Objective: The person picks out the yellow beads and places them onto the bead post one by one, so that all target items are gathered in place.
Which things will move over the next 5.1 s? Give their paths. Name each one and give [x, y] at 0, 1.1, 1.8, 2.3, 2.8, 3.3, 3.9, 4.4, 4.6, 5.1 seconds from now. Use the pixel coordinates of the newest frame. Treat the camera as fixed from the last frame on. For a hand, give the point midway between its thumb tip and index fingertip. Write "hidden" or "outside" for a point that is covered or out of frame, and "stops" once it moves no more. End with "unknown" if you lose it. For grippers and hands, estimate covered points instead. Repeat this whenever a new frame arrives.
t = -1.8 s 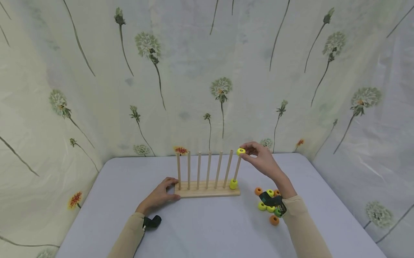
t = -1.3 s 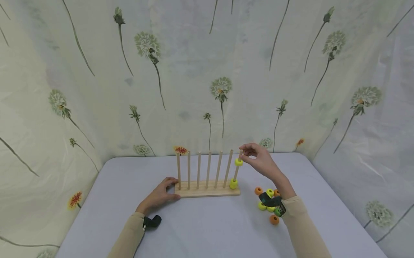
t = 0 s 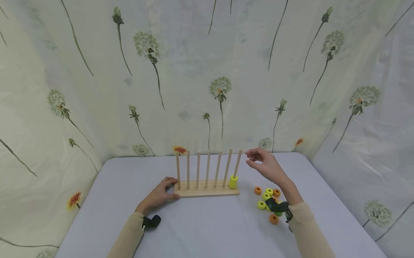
yellow bead: hidden [282, 206] [282, 206] [282, 206] [282, 206] [282, 206] [282, 205] [283, 202] [283, 201] [280, 197]
right hand: [253, 157] [274, 184] [287, 195] [288, 199] [287, 201] [285, 202] [286, 202] [288, 200] [287, 198] [283, 194]

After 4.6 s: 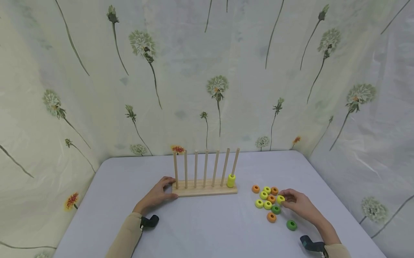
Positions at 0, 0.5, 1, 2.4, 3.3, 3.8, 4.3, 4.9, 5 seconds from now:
yellow bead: [281, 199] [277, 195] [269, 188] [247, 148] [240, 146] [238, 149] [233, 175] stops
right hand: [285, 197] [281, 192] [273, 185] [252, 148] [246, 146] [244, 149] [244, 150] [247, 152] [249, 153]

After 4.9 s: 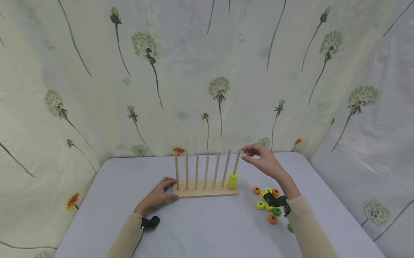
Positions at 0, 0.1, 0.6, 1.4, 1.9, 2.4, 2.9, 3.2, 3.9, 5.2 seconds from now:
right hand: [249, 153] [250, 154] [260, 164] [274, 185] [277, 196] [275, 200] [274, 202] [273, 202] [272, 204] [273, 199]

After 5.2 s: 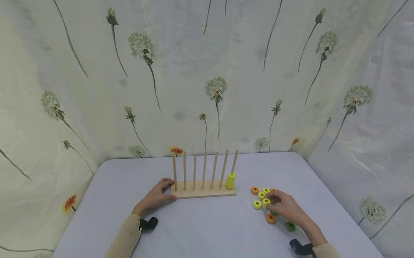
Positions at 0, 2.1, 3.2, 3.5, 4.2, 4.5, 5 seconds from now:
yellow bead: [266, 203] [245, 150] [238, 147] [237, 150] [234, 165] [232, 172] [232, 172]
right hand: [271, 198] [251, 149] [244, 147] [243, 149] unknown

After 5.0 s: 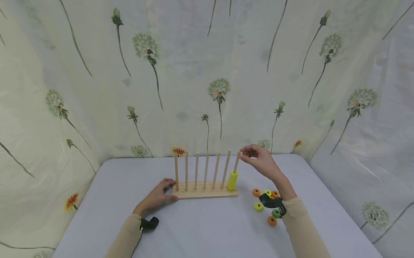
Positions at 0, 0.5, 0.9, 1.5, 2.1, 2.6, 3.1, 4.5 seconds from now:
right hand: [247, 153] [251, 160] [257, 171] [264, 187] [264, 197] [263, 201] [263, 203] [265, 195]

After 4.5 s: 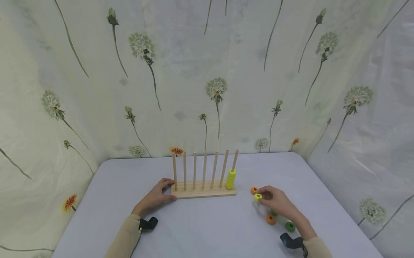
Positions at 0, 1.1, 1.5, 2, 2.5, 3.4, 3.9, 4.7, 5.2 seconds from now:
yellow bead: [257, 198] [253, 161] [248, 152] [243, 147] [240, 147] [237, 151] [233, 169] stops
right hand: [263, 194] [259, 160] [254, 151] [249, 147] [246, 147] [244, 150] [243, 152] [247, 153] [258, 163]

